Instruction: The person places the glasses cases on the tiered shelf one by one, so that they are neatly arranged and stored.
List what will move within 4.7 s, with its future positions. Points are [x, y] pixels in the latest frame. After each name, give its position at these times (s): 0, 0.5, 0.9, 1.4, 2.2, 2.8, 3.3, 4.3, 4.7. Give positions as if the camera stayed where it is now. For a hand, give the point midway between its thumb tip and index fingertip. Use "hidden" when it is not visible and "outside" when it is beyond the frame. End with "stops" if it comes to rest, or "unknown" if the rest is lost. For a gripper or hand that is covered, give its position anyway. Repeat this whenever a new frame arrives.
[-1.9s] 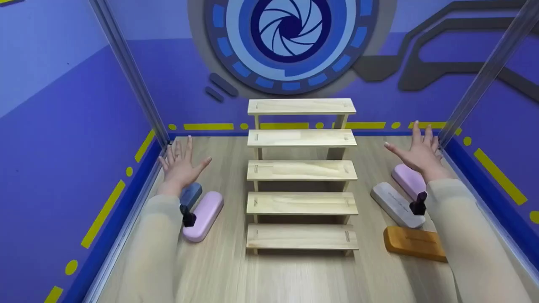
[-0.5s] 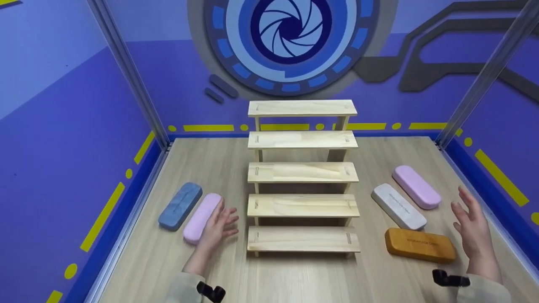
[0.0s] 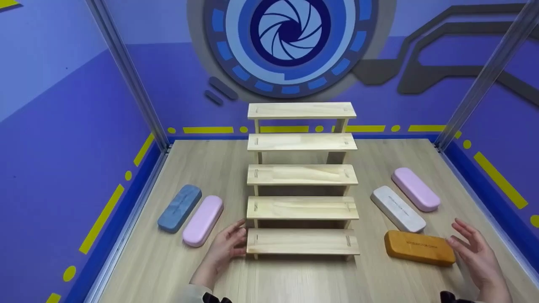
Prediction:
orange glasses case: [419, 247] [419, 247] [419, 247] [420, 247] [420, 246] [428, 233] [429, 211] [404, 155] [386, 134]
left hand: [248, 227] [252, 235] stops
right hand: [452, 227] [438, 238] [434, 248] [435, 251] [438, 245] [449, 237] [452, 218] [429, 161] [409, 139]

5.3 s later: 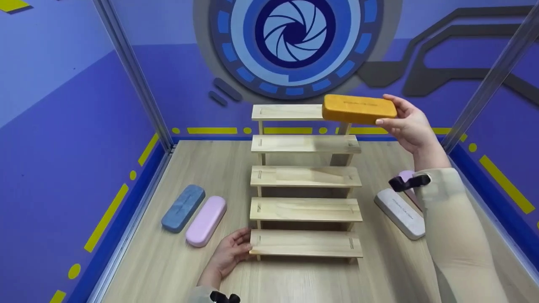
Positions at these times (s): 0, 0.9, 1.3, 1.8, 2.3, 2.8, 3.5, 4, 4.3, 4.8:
orange glasses case: [359, 109] [315, 102] [311, 104] stops
right hand: [381, 112] [335, 101] [330, 105] [329, 107] [330, 106] [331, 106] [345, 108] [358, 113] [369, 122] [392, 144]

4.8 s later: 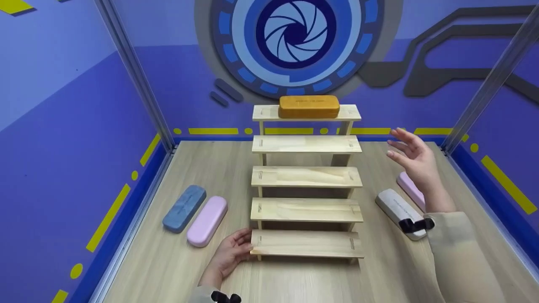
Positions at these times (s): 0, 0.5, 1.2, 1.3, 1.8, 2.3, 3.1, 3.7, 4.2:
white glasses case: [402, 213] [402, 213] [402, 213] [402, 213] [402, 213] [404, 213] [408, 215] [412, 210] [417, 203]
right hand: [393, 145] [418, 170] [431, 207] [429, 211] [424, 220] [419, 226] [423, 226] [428, 222] [434, 216]

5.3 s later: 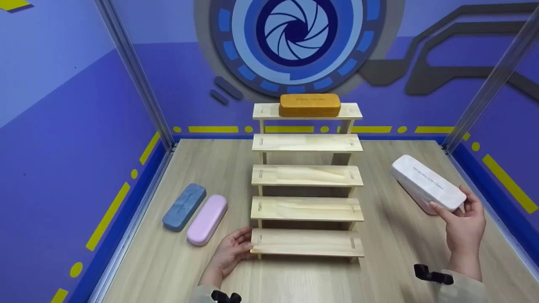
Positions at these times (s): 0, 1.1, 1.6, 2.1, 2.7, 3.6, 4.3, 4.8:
white glasses case: [428, 184] [407, 156] [386, 149] [368, 141] [345, 138] [311, 136] stops
right hand: [445, 199] [428, 170] [407, 161] [390, 150] [368, 144] [331, 138] stops

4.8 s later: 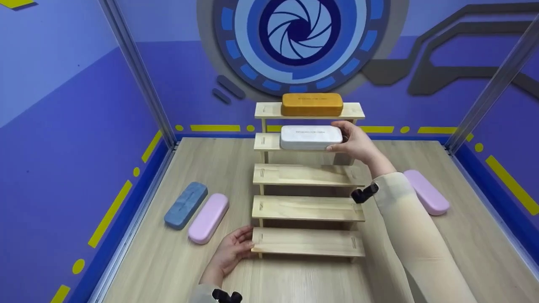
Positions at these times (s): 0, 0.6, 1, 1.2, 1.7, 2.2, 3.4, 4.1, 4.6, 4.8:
right hand: [331, 140] [333, 140] [340, 141] [344, 141] [355, 142] [383, 145] [430, 164] [442, 193] [439, 202] [437, 203]

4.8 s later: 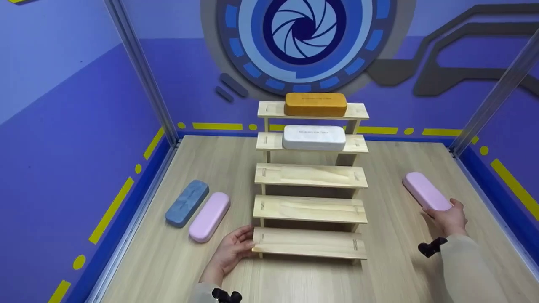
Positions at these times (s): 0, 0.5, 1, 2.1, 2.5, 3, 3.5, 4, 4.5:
pink glasses case: [427, 193] [426, 193] [430, 193] [436, 189] [438, 181] [434, 172] [423, 163] [413, 156] [393, 154]
right hand: [441, 206] [439, 208] [445, 203] [451, 200] [455, 194] [457, 185] [456, 178] [450, 174] [434, 173]

